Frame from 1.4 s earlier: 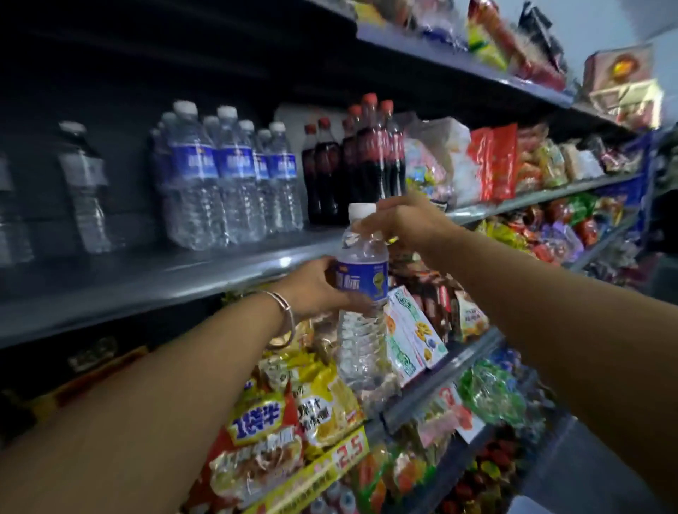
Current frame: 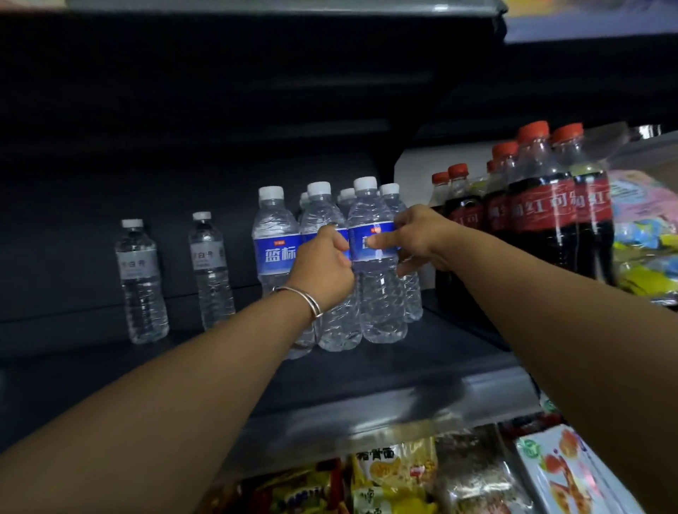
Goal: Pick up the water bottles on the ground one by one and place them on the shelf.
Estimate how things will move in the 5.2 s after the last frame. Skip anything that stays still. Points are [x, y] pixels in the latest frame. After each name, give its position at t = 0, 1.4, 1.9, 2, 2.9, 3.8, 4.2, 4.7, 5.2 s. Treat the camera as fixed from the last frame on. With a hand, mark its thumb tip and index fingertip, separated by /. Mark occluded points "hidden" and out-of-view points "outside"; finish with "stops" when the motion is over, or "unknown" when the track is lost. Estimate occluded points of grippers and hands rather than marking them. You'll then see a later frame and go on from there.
blue-label water bottle: hidden hidden outside outside outside outside outside [418, 295] [423, 228]
left hand: [335, 262]/[346, 250] outside outside outside outside outside outside [449, 283]/[425, 265] [427, 210]/[418, 215]
right hand: [362, 243]/[380, 242] outside outside outside outside outside outside [406, 220]/[422, 246] [422, 264]/[424, 245]

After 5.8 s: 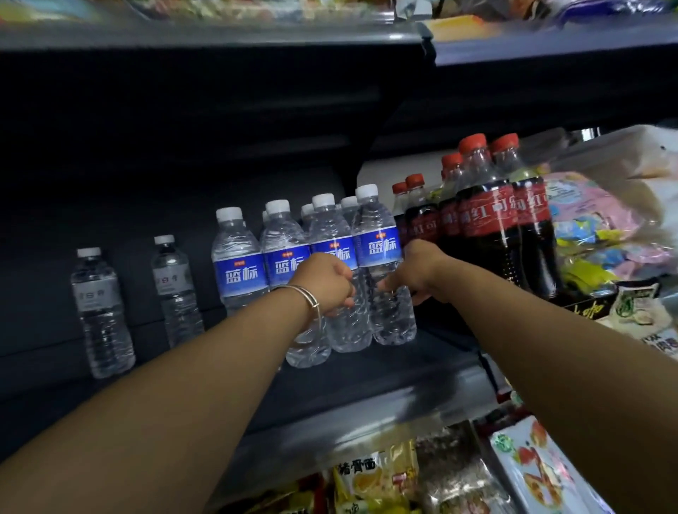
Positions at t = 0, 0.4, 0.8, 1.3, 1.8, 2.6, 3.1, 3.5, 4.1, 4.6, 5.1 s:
blue-label water bottle: outside outside outside outside outside outside outside outside outside [269, 290] [258, 300]
left hand: [345, 288]/[355, 281] [347, 296]/[358, 286] [373, 321]/[384, 291] outside outside outside outside outside outside [238, 338]/[243, 282] [260, 346]/[235, 326]
right hand: [374, 289]/[384, 277] [371, 287]/[388, 275] [392, 317]/[399, 262] outside outside outside outside outside outside [198, 197]/[245, 218] [202, 236]/[238, 247]

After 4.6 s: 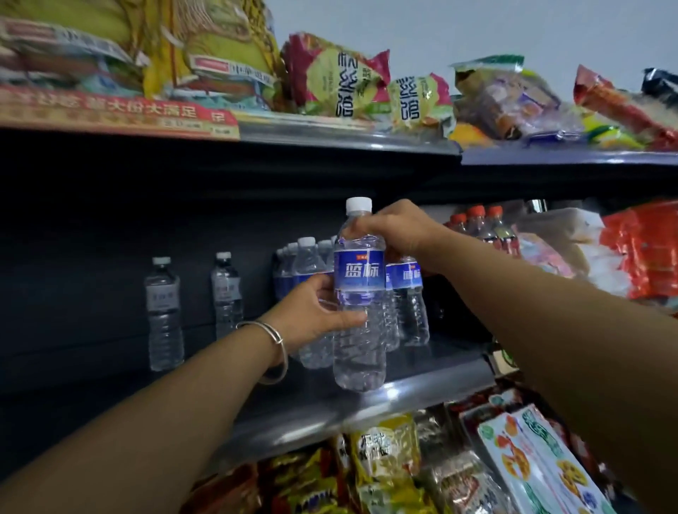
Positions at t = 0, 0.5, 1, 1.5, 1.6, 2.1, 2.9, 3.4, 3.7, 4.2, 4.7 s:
blue-label water bottle: [359, 295] [327, 305] [323, 300] [322, 293] stops
white-label water bottle: outside outside outside outside outside outside outside outside outside outside [332, 419]
left hand: [364, 318]/[354, 287] [350, 332]/[318, 321] [343, 330]/[314, 320] [384, 383]/[374, 347] [416, 443]/[414, 402] outside outside outside outside outside [340, 392]/[344, 350]
right hand: [343, 234]/[358, 247] [309, 256]/[325, 266] [319, 311]/[326, 302] [386, 381]/[389, 355] [424, 437]/[423, 404] outside outside outside outside outside [317, 309]/[345, 328]

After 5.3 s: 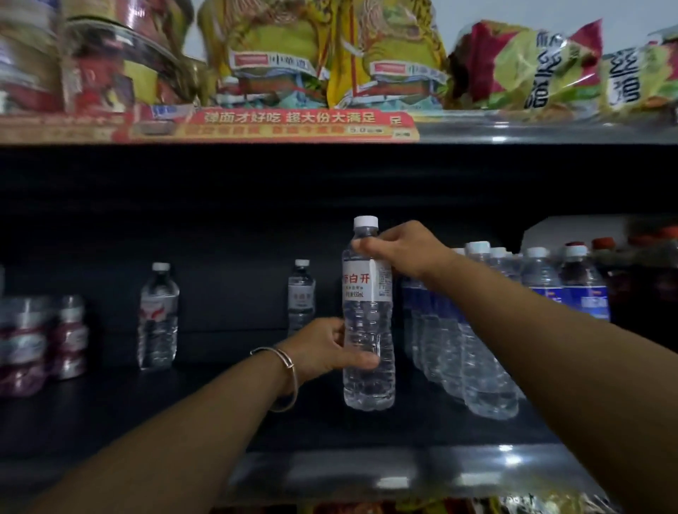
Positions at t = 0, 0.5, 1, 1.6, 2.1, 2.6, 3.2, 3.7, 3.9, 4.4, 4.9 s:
white-label water bottle: [368, 313] [325, 320] [319, 316] [324, 311] stops
left hand: [378, 361]/[377, 341] [337, 359]/[328, 341] [332, 350]/[324, 330] [313, 356]/[321, 350] [311, 363]/[324, 345] [317, 355]/[321, 338] [435, 439]/[421, 379] outside outside outside outside
right hand: [349, 241]/[375, 266] [318, 271]/[325, 280] [308, 319]/[321, 316] [311, 316]/[325, 307] [321, 316]/[332, 309] [336, 326]/[337, 321] [457, 430]/[447, 374] outside outside unknown

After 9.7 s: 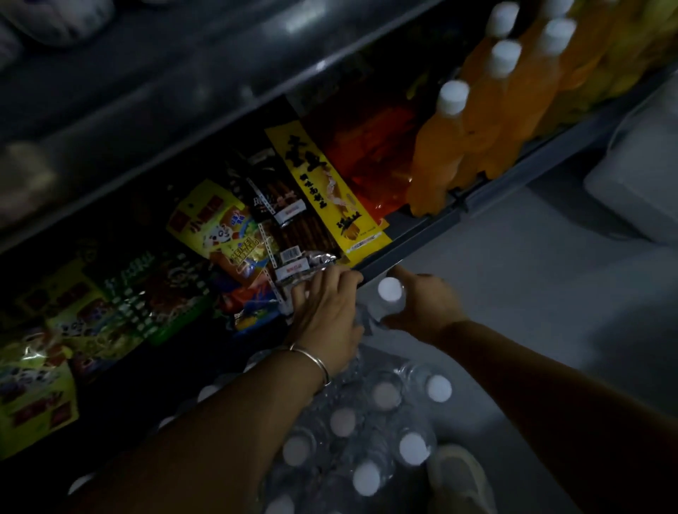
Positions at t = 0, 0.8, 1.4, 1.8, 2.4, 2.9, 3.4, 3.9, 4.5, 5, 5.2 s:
blue-label water bottle: hidden hidden hidden hidden hidden hidden hidden hidden [341, 320] [348, 316] [367, 290]

